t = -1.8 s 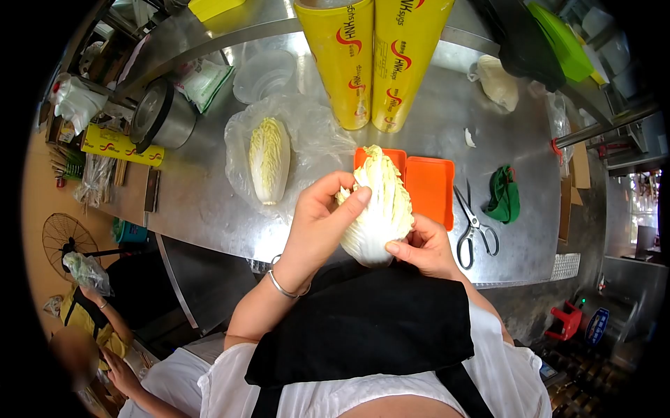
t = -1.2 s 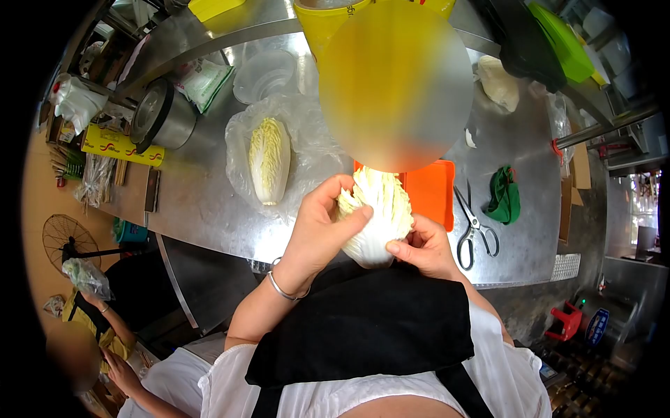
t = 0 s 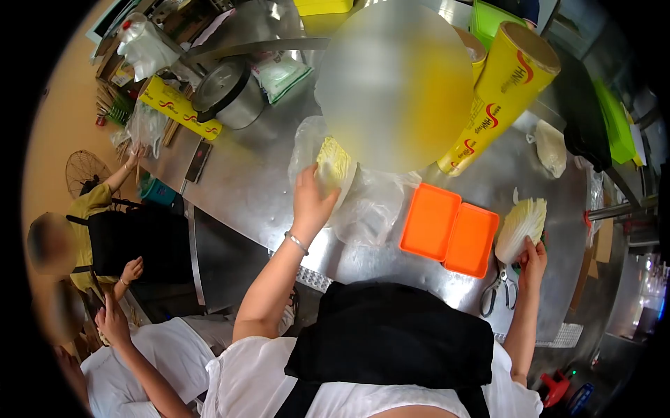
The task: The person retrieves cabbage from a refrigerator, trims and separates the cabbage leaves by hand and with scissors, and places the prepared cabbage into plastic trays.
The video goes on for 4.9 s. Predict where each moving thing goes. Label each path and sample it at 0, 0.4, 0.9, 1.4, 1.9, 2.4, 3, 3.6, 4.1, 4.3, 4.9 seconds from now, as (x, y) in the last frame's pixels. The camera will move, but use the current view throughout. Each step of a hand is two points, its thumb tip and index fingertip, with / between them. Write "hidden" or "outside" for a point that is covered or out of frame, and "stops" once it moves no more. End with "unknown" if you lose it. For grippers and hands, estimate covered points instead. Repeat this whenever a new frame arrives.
pale cabbage leaf: hidden hidden hidden hidden (331, 168) (413, 171) (430, 215) (453, 230) (462, 234) (464, 228) (503, 204)
napa cabbage head: (334, 169) (333, 164) (314, 171) (322, 176) (335, 157) (319, 169) (318, 177) stops
metal scissors: (501, 280) (501, 280) (501, 280) (501, 280) (501, 280) (501, 280) (505, 283) (507, 285) (501, 285) (496, 294) (503, 303)
left hand: (334, 186)/(316, 164) (345, 188)/(312, 162) (325, 207)/(298, 168) (310, 180)/(330, 184) (318, 173)/(333, 178) (303, 168)/(321, 171) (425, 213)/(440, 200) (452, 213)/(456, 208) (464, 220)/(470, 214) (464, 213)/(468, 208) (506, 198)/(504, 188)
right hand: (529, 238)/(527, 238) (504, 242)/(510, 229) (337, 173)/(343, 139) (334, 156)/(340, 147) (339, 176)/(342, 163) (426, 180)/(431, 169) (477, 192)/(474, 180) (485, 295)/(503, 287) (495, 306)/(504, 294) (486, 316)/(497, 302) (489, 294)/(485, 280)

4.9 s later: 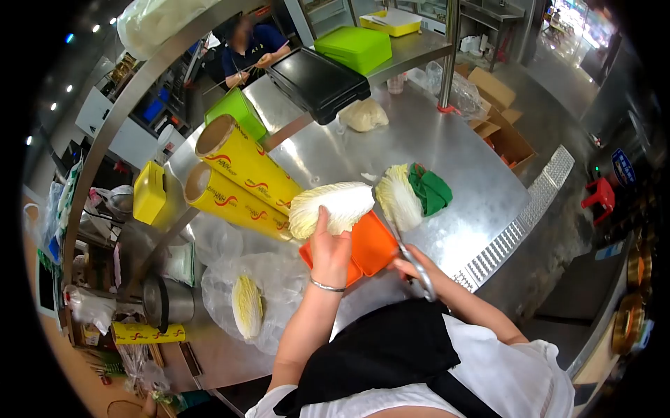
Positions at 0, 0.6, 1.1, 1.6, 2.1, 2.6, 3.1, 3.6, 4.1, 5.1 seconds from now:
pale cabbage leaf: (399, 196) (399, 196) (399, 196) (385, 195) (385, 195) (361, 223) (312, 227) stops
pale cabbage leaf: (331, 208) (329, 207) (307, 265) (318, 280) (309, 276) (303, 282) (301, 285) (307, 283) (312, 281) (314, 277)
metal scissors: (406, 256) (379, 220) (449, 228) (436, 223) stops
left hand: (321, 206)/(324, 197) (324, 203)/(328, 198) (304, 267)/(297, 256) (319, 289)/(315, 275) (310, 284)/(309, 272) (309, 296)/(310, 282) (315, 308)/(315, 293) (320, 308)/(319, 292) (325, 307)/(324, 291) (322, 299)/(321, 281)
right hand: (395, 262)/(394, 253) (367, 220)/(369, 230) (448, 238)/(456, 225) (391, 208)/(400, 186) (388, 194)/(394, 182) (371, 222)/(370, 206) (302, 283)/(284, 251) (301, 267)/(292, 249) (299, 264)/(297, 251) (307, 267)/(300, 246)

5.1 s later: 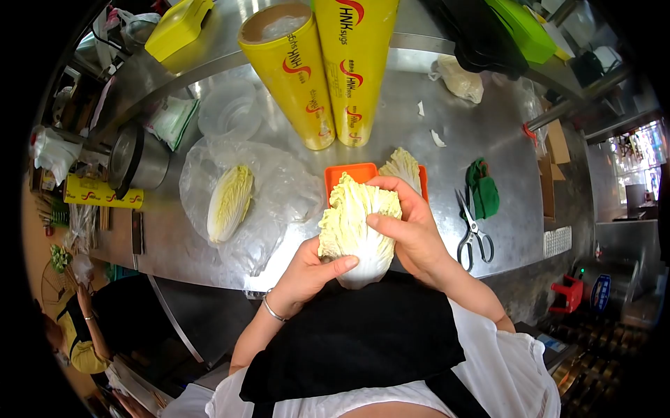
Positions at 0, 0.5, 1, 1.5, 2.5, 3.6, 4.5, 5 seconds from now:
pale cabbage leaf: (402, 168) (402, 168) (402, 192) (347, 196) (360, 211) (360, 210) (364, 235) (355, 230)
pale cabbage leaf: (360, 230) (299, 213) (272, 216) stops
orange plastic tray: (349, 172) (349, 172) (349, 172) (349, 172) (349, 172) (349, 172) (349, 172) (360, 232)
left hand: (355, 260)/(359, 234) (292, 233)/(289, 210) (258, 237)/(244, 219) (324, 207)/(325, 178) (360, 233)/(360, 195) (361, 221)/(356, 192) (366, 223)/(366, 200) (273, 225)/(248, 210)
right hand: (370, 219)/(367, 185) (434, 165)/(421, 157) (406, 202)/(413, 191) (361, 199)/(360, 199) (365, 228)/(366, 199) (359, 223)/(363, 198) (366, 211)/(368, 198) (392, 238)/(399, 224)

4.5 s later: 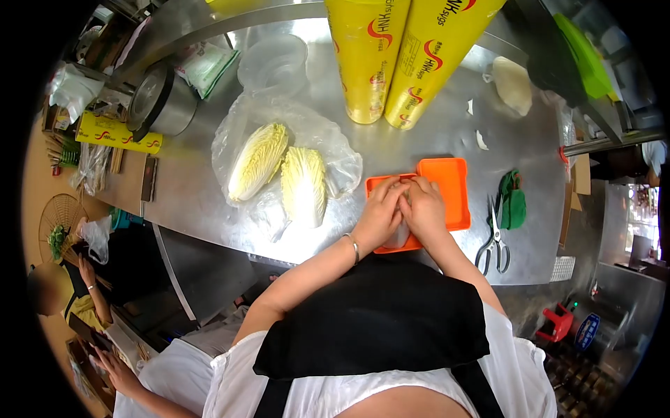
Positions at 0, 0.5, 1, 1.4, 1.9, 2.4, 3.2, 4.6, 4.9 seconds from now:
pale cabbage leaf: (399, 222) (396, 215) (396, 215) (388, 213) hidden hidden hidden hidden hidden
pale cabbage leaf: (304, 186) (306, 187) (297, 196) (434, 193) (399, 206) (407, 212) (403, 211) (398, 209) (386, 205)
left hand: (400, 209)/(407, 186) (302, 193)/(278, 172) (299, 207)/(297, 194) (389, 191)/(390, 175) (381, 205)/(387, 185) (404, 216)/(412, 188) (403, 216)/(408, 188) (394, 211)/(397, 183) (356, 198)/(352, 178)
right hand: (403, 197)/(407, 184) (423, 230)/(431, 217) (416, 231)/(419, 207) (435, 218)/(432, 207) (407, 225)/(404, 215) (403, 233)/(404, 223) (411, 218)/(415, 195) (413, 225)/(421, 199) (403, 214)/(411, 185)

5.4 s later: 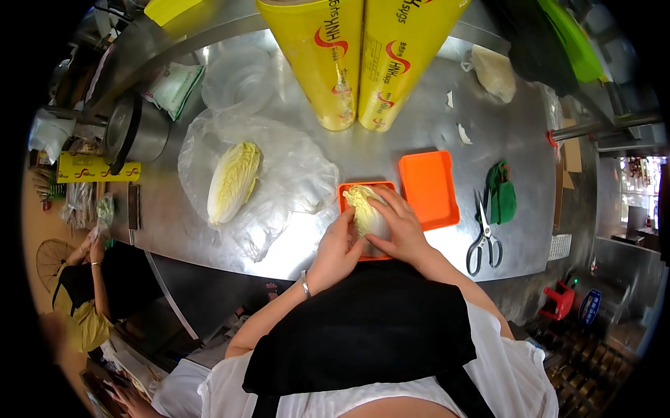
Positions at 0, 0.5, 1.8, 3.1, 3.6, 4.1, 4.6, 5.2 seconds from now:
pale cabbage leaf: (366, 214) (371, 215) (369, 209) (343, 257) stops
napa cabbage head: (233, 183) (233, 183) (233, 183) (248, 221) (299, 227) (293, 220) (325, 200) (339, 196)
left hand: (363, 241)/(352, 210) (369, 232)/(368, 196) (346, 230)/(343, 211) (249, 279)/(240, 200) (310, 267)/(264, 202) (261, 239)/(299, 202) (320, 241)/(296, 204) (333, 231)/(306, 214)
right hand: (370, 236)/(370, 200) (370, 232)/(370, 197) (383, 241)/(378, 212) (309, 242)/(297, 198) (343, 258)/(344, 197) (328, 237)/(320, 195) (340, 209)/(324, 180) (350, 198)/(348, 170)

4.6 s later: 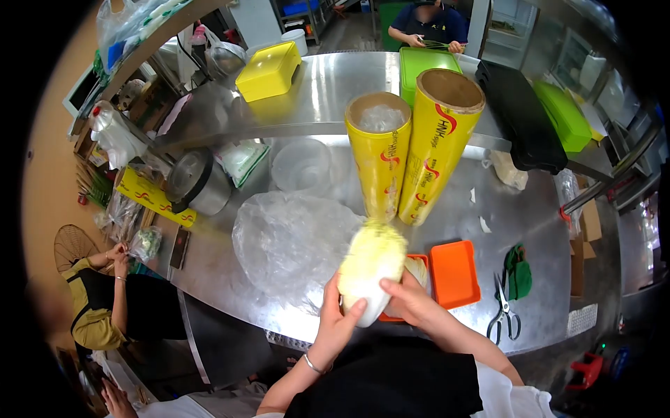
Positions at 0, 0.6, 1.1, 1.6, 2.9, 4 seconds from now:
napa cabbage head: (372, 272) (383, 270) (384, 276) (361, 292) (373, 312) (340, 293)
left hand: (365, 301)/(348, 273) (375, 296)/(356, 280) (369, 302)/(343, 266) (322, 287)/(371, 274) (330, 294)/(378, 289) (318, 286)/(354, 280)
right hand: (384, 277)/(372, 258) (392, 269)/(390, 252) (396, 270)/(388, 253) (395, 279)/(388, 265) (395, 289)/(395, 267) (360, 295)/(362, 270)

